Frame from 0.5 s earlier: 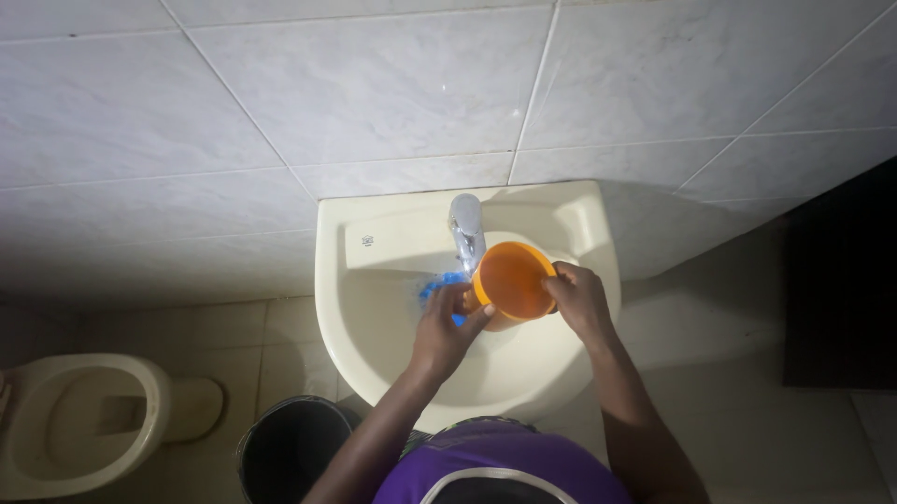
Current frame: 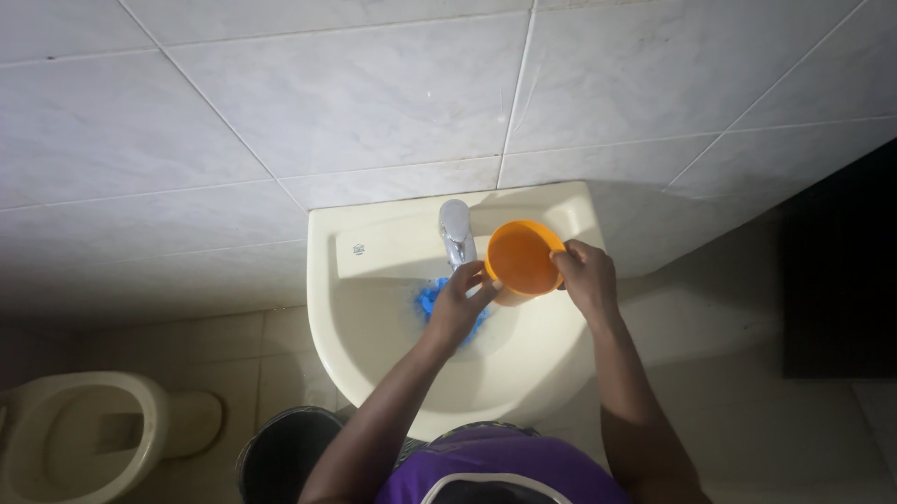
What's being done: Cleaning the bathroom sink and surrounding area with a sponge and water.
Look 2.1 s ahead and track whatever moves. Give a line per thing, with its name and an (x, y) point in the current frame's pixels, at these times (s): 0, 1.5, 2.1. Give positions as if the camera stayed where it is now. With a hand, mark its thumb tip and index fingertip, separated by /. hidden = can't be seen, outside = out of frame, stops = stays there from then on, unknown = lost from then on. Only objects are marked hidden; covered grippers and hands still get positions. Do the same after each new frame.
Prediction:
orange plastic cup: (524, 260) (523, 257) (509, 241)
left hand: (497, 284)/(482, 263) (517, 278)/(504, 252) (500, 303)/(486, 267)
right hand: (556, 250)/(554, 259) (533, 247)/(534, 245) (527, 262)/(536, 245)

